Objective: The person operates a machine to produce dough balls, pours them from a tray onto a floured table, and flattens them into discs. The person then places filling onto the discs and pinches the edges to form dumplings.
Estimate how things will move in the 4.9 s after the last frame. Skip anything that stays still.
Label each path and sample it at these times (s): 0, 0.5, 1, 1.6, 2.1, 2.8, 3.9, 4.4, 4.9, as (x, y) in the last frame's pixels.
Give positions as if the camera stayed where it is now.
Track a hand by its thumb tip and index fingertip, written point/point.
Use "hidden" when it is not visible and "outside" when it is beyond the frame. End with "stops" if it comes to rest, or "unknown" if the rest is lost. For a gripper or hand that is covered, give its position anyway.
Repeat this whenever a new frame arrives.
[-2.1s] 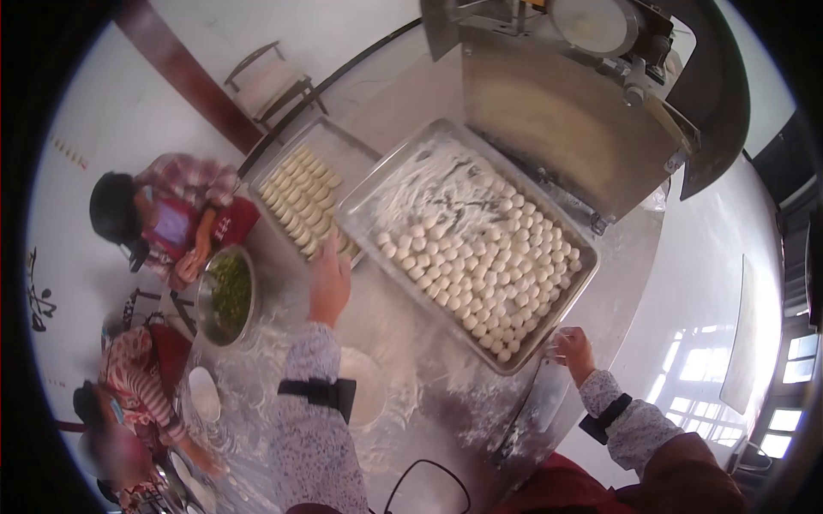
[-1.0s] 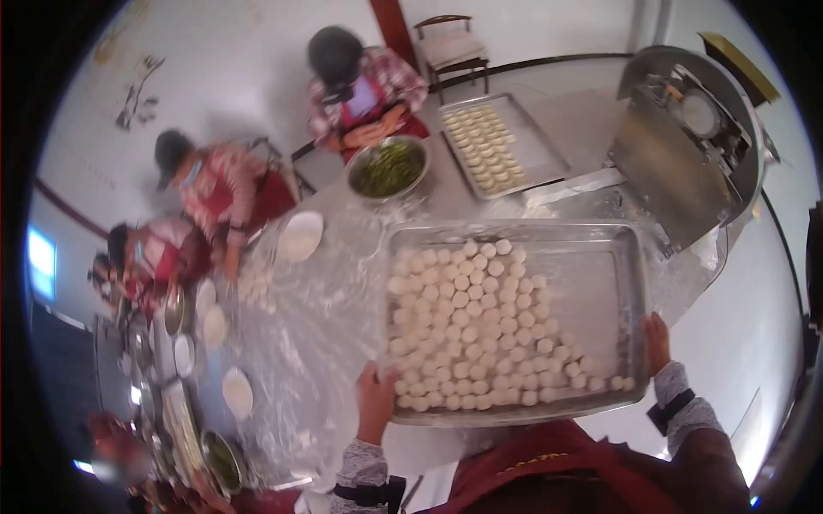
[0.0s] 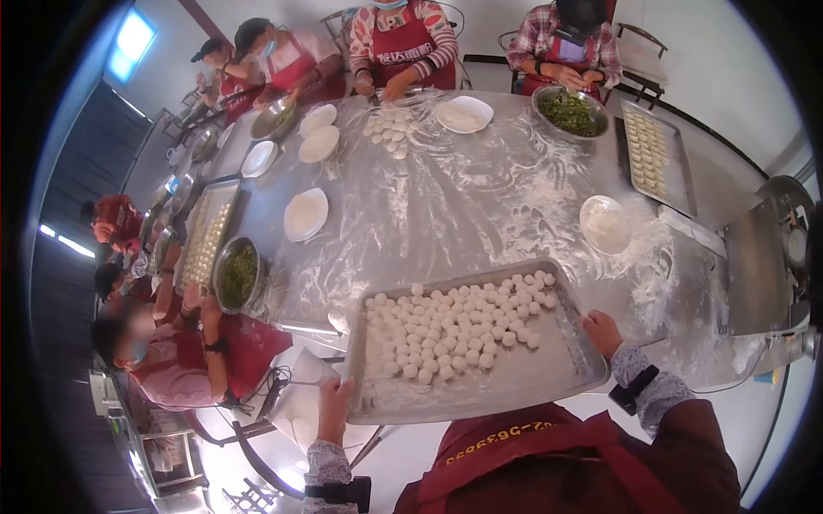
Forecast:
large metal tray: (473, 342) (471, 316) (432, 263) (428, 267) (427, 285) (534, 315) (690, 279) stops
left hand: (347, 381)/(346, 391) (335, 354)/(339, 355) (323, 263)/(327, 266) (344, 278)/(348, 278) (337, 290)/(343, 288) (399, 302)/(403, 296) (389, 383)/(377, 364) (379, 443)/(372, 432) (337, 397)/(338, 390)
right hand: (582, 318)/(590, 327) (587, 287)/(585, 279) (585, 245)/(580, 248) (574, 241)/(573, 246) (582, 261)/(582, 263) (642, 318)/(640, 309) (688, 344)/(682, 336) (681, 325)/(677, 323) (570, 324)/(567, 322)

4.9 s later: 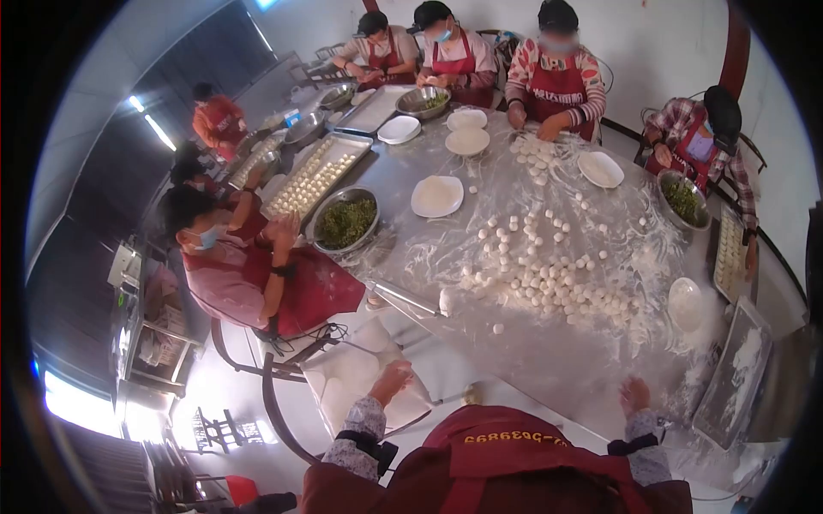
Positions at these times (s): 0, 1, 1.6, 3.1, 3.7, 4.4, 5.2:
small dough ball: hidden (473, 190) (473, 190) (429, 260) (421, 251) (412, 241) (412, 241)
small dough ball: hidden hidden hidden (440, 274) (435, 247) (426, 240) (417, 233)
left hand: (410, 370)/(411, 364) (452, 242)/(458, 237) (448, 208)/(452, 199) (428, 259)/(433, 257) (452, 255)/(462, 240) (469, 255)/(480, 237) (475, 273)/(486, 252)
right hand: (635, 379)/(632, 377) (508, 353)/(509, 352) (474, 291)/(490, 283) (463, 290)/(468, 280) (456, 267)/(462, 256) (465, 271)/(472, 263) (493, 272)/(500, 261)

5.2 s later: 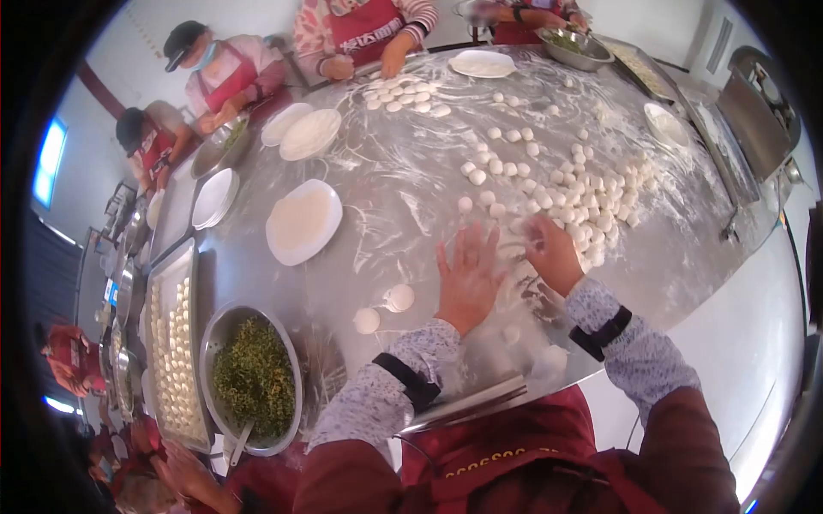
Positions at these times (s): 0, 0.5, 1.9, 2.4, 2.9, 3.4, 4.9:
steel rolling pin: (465, 405) (465, 405) (465, 405) (465, 405) (460, 436) (472, 402) (339, 338)
oblong lump of dough: (549, 364) (549, 364) (549, 364) (549, 364) (553, 451) (554, 373) (292, 280)
small dough ball: (400, 298) (400, 298) (400, 298) (400, 298) (384, 313) hidden hidden
small dough ball: hidden (469, 288) (426, 301) (426, 301) (426, 301) hidden hidden
small dough ball: hidden hidden (549, 289) (486, 268) (421, 247) stops
left hand: (501, 274)/(494, 232) (450, 264)/(441, 224) (505, 287)/(513, 252) (540, 280)/(545, 241) (424, 333)/(390, 287) (459, 299)/(429, 244) (452, 259)/(452, 228)
right hand: (526, 250)/(522, 228) (483, 292)/(481, 276) (547, 299)/(552, 281) (570, 294)/(571, 293) (571, 453)/(548, 432) (562, 381)/(550, 354) (523, 279)/(511, 267)

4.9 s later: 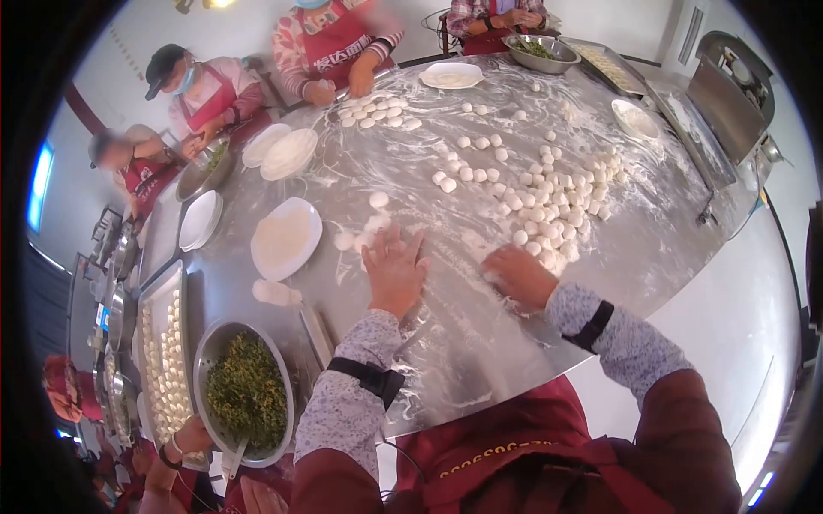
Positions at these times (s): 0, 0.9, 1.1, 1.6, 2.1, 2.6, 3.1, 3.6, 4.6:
left hand: (428, 265)/(426, 235) (500, 290)/(503, 257) (487, 318)/(496, 288) (544, 362)/(551, 331) (582, 375)/(590, 344) (590, 391)/(588, 365) (588, 410)/(586, 372) (558, 409)/(566, 366) (650, 350)/(644, 339)
right hand: (499, 278)/(486, 268) (552, 261)/(545, 252) (574, 226)/(568, 216) (626, 182)/(619, 173) (641, 197)/(633, 186) (607, 199)/(608, 180) (593, 198)/(587, 189) (614, 199)/(612, 176) (569, 236)/(573, 224)

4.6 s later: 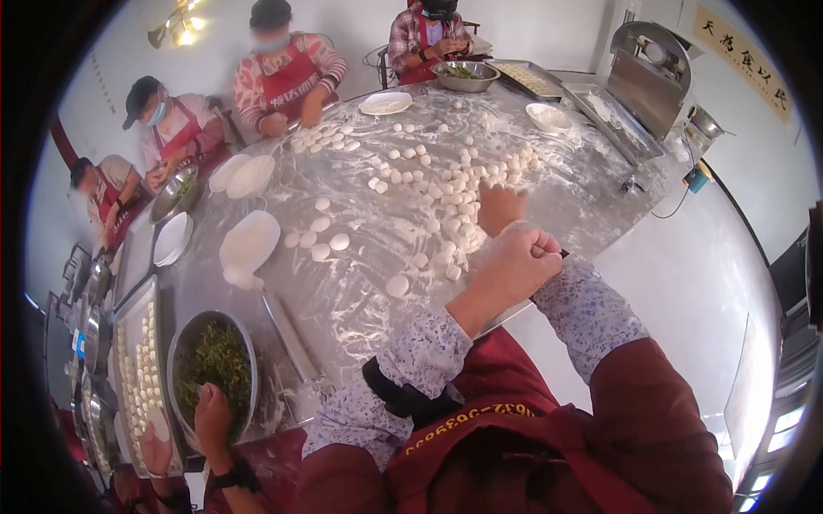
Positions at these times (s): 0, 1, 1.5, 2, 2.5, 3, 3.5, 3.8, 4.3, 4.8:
small dough ball: (397, 285) (397, 285) (397, 285) (394, 278) (367, 283) (337, 288) stops
small dough ball: hidden hidden hidden hidden (389, 270) (365, 273) (341, 276) (328, 278) stops
small dough ball: hidden hidden hidden hidden hidden hidden (392, 276) (381, 277) (362, 278) (343, 280)
left hand: (552, 256)/(547, 255) (530, 296)/(529, 295) (354, 206)/(361, 200) (403, 299)/(405, 274) (399, 273)/(384, 241) (421, 273)/(410, 238) (386, 289)/(376, 261) (413, 258)/(400, 224) (401, 285)/(389, 256) (451, 271)/(438, 236)
right hand: (481, 207)/(484, 198) (484, 182)/(482, 181) (432, 267)/(425, 260) (427, 277)/(416, 257) (422, 310)/(420, 294) (431, 289)/(429, 268) (417, 302)/(415, 293) (426, 282)/(424, 273) (436, 267)/(434, 251) (453, 253)/(452, 236)

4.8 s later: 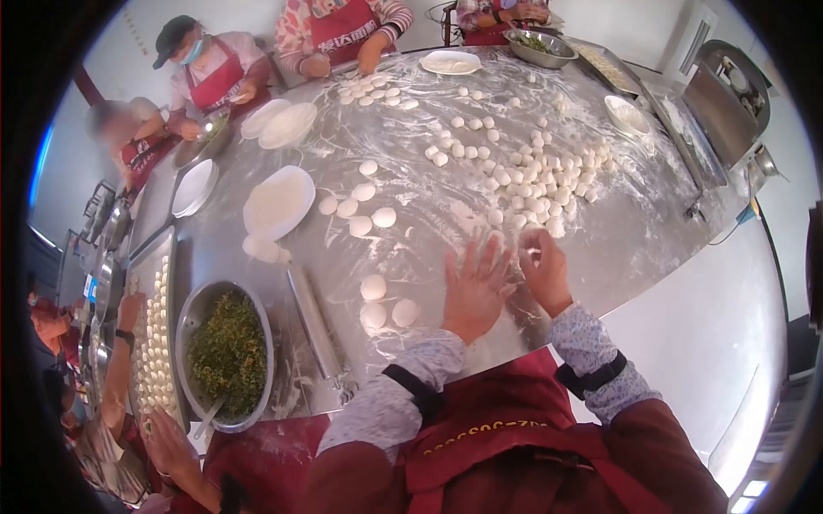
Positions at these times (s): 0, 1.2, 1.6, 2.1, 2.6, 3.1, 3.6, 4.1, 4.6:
small dough ball: (532, 257) hidden (419, 300) stops
small dough ball: hidden (524, 274) (505, 280) (478, 289) (449, 298) stops
small dough ball: hidden hidden hidden (499, 299) (481, 301) (463, 303) stops
small dough ball: hidden hidden hidden hidden hidden (544, 250) (510, 274) (473, 299) (473, 299)
left hand: (509, 277)/(503, 236) (482, 279)/(480, 242) (513, 277)/(511, 238) (468, 272)/(461, 236) (516, 273)/(509, 234) (523, 269)/(519, 229) (500, 280)/(497, 246) (536, 259)/(536, 221) (517, 282)/(519, 249)
right hand: (515, 257)/(518, 238) (506, 280)/(509, 264) (519, 262)/(520, 252) (491, 290)/(491, 277) (521, 235)/(519, 214) (521, 263)/(523, 247) (532, 237)/(531, 218) (538, 265)/(537, 256) (542, 249)/(546, 236)

